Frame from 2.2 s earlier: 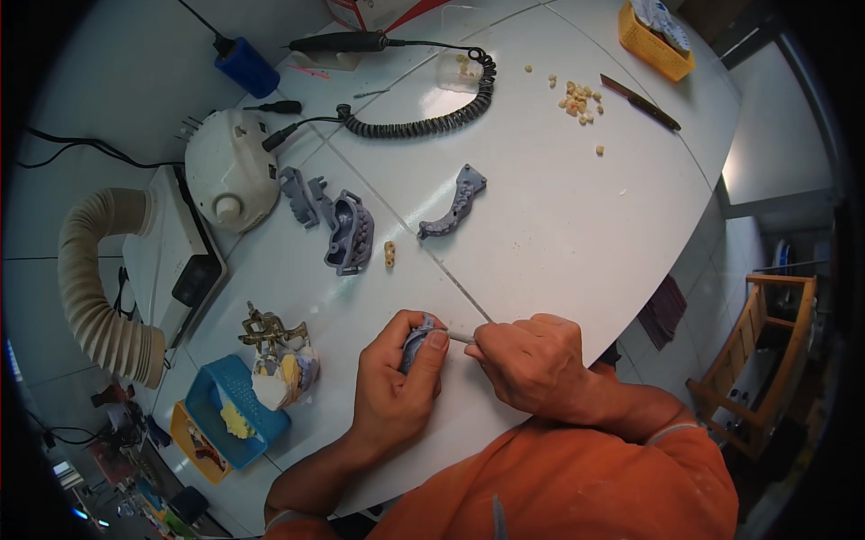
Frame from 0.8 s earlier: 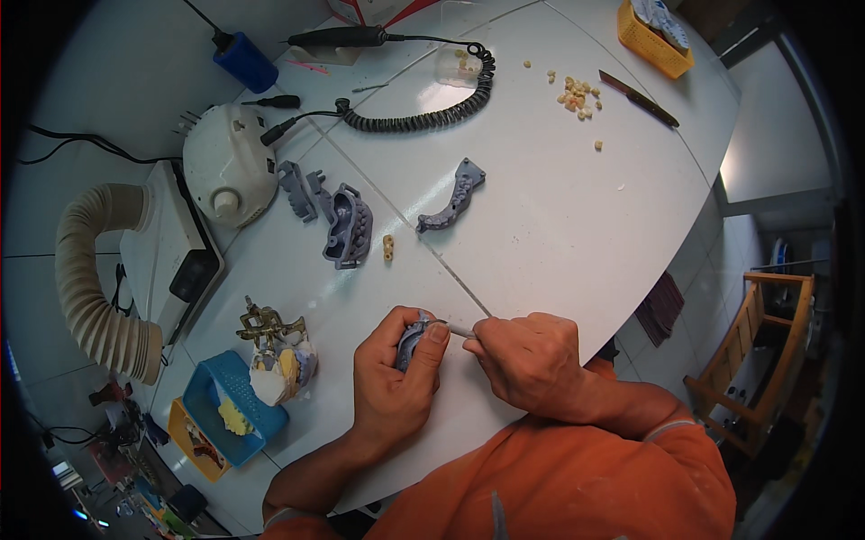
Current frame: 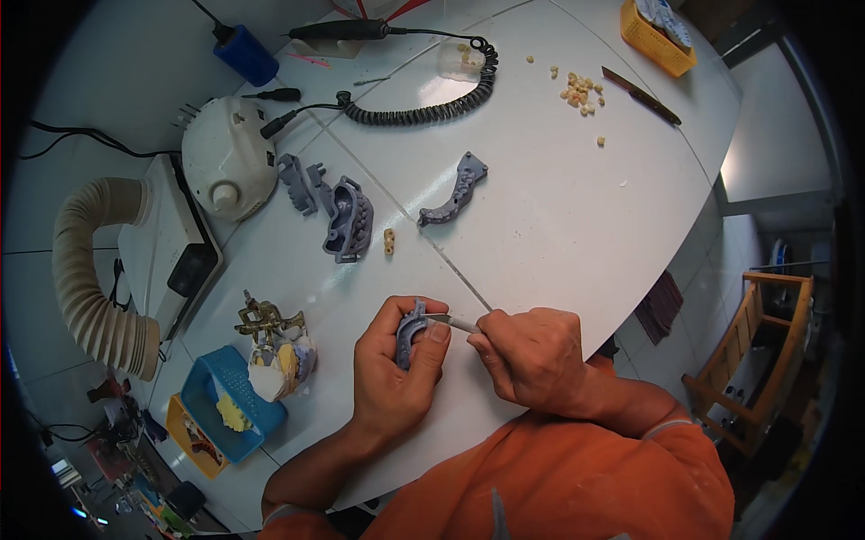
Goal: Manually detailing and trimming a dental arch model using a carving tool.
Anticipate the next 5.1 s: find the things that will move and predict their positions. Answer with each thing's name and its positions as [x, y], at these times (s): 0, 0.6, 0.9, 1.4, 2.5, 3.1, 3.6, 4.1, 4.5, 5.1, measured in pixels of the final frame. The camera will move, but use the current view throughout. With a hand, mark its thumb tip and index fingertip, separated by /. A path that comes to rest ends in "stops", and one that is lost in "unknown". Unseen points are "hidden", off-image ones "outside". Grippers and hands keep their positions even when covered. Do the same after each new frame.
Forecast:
left hand: [444, 323]/[442, 310] [438, 316]/[444, 312] [438, 317]/[442, 319] [440, 317]/[440, 324] [440, 320]/[438, 328] [443, 323]/[440, 324] [442, 324]/[443, 318] [438, 320]/[439, 324] stops

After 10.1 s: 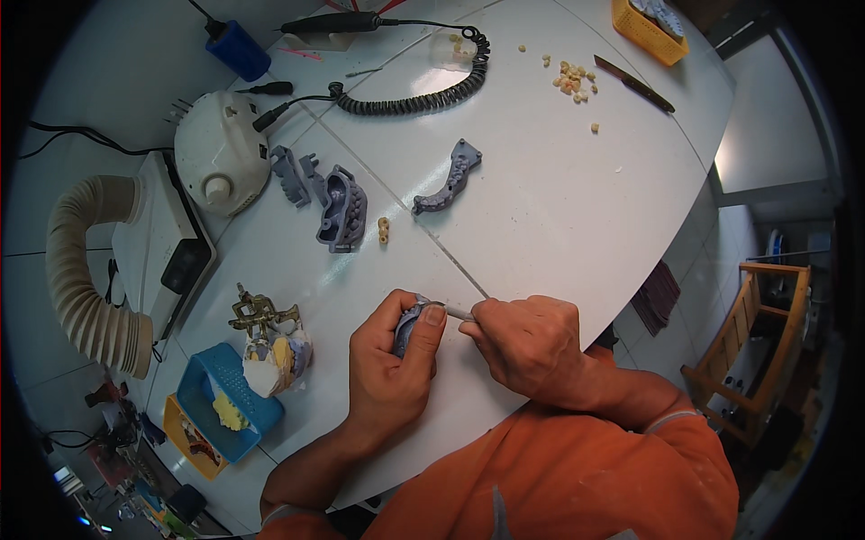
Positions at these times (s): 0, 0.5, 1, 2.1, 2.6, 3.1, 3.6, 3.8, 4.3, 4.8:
gray dental arch model: [404, 325] [406, 327] [405, 316] [422, 318] stops
silver carving scalpel: [459, 313] [463, 308] [483, 289] [477, 309] stops
left hand: [436, 307]/[437, 325] [439, 306]/[437, 326] [445, 314]/[440, 285] [460, 311]/[459, 292] [459, 312]/[460, 295] [455, 306]/[454, 313] stops
right hand: [460, 324]/[496, 336] [460, 321]/[498, 334] [488, 301]/[491, 297] [485, 322]/[499, 321] [480, 324]/[498, 324] [481, 323]/[495, 319] [479, 327]/[497, 328] stops

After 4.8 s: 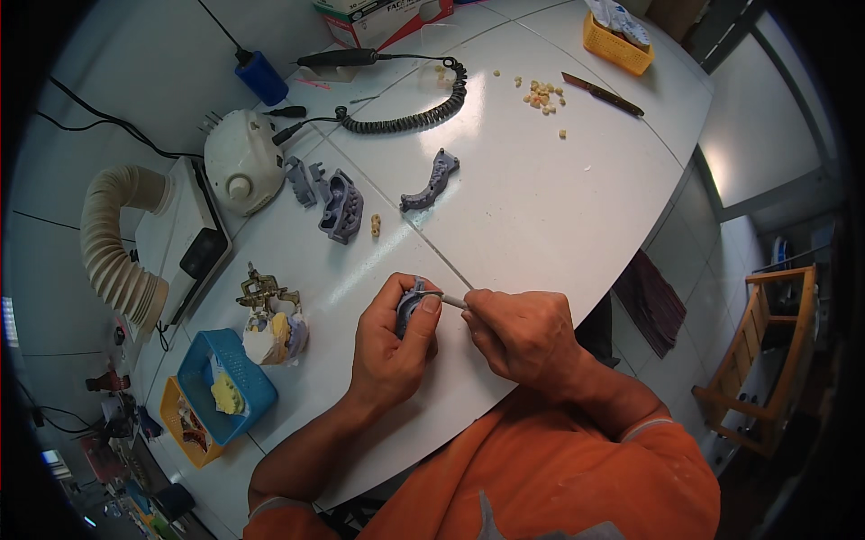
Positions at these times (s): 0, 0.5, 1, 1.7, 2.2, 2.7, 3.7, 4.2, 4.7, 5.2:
silver carving scalpel: [456, 302] [456, 301] [454, 300] [451, 301] [452, 300] [453, 304] [454, 301] [455, 297] [498, 273] [527, 269]
left hand: [436, 297]/[437, 299] [437, 294]/[436, 306] [435, 291]/[434, 310] [431, 291]/[431, 310] [434, 291]/[429, 311] [432, 294]/[431, 307] [434, 293]/[431, 312] [434, 293]/[429, 314] [385, 272]/[433, 255] [402, 288]/[427, 244]
right hand: [462, 318]/[479, 316] [469, 314]/[478, 312] [463, 314]/[480, 314] [461, 313]/[481, 317] [463, 312]/[480, 316] [459, 317]/[482, 321] [461, 314]/[480, 318] [461, 314]/[480, 316] [514, 291]/[512, 271] [544, 283]/[540, 267]

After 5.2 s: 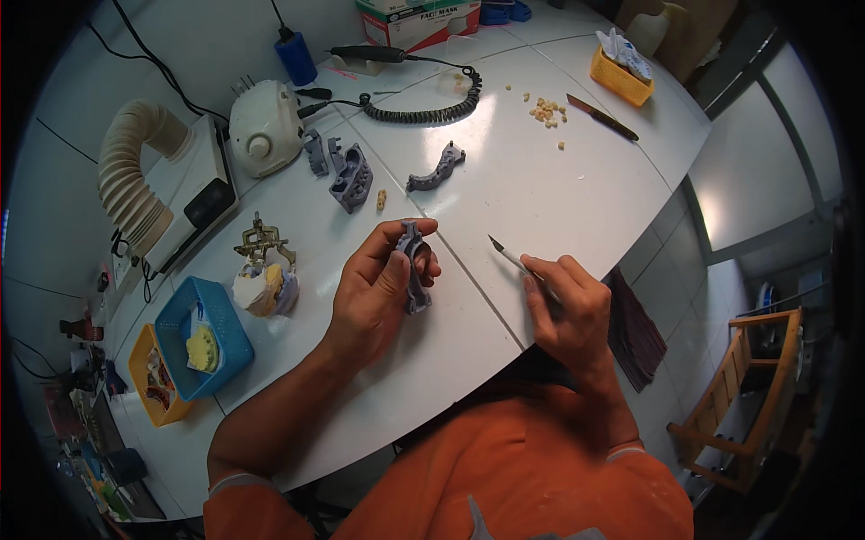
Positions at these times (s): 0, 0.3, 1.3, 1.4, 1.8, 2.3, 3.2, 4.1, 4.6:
gray dental arch model: [411, 266] [425, 266] [408, 219] [409, 220] [396, 211] [435, 239] [440, 238] [412, 219] [413, 220]
silver carving scalpel: [518, 262] [549, 255] [458, 207] [459, 208] [479, 199] [469, 128] [438, 139] [428, 136] [427, 136]
left hand: [402, 251]/[428, 224] [416, 266]/[420, 217] [410, 253]/[384, 225] [411, 260]/[387, 227] [402, 253]/[380, 223] [417, 276]/[403, 246] [408, 267]/[402, 248] [397, 252]/[378, 234] [398, 253]/[381, 234]
right hand: [533, 278]/[530, 261] [553, 273]/[555, 266] [420, 237]/[422, 195] [422, 234]/[424, 195] [433, 206]/[420, 168] [473, 127]/[467, 120] [457, 189]/[446, 168] [441, 179]/[439, 153] [445, 180]/[439, 156]

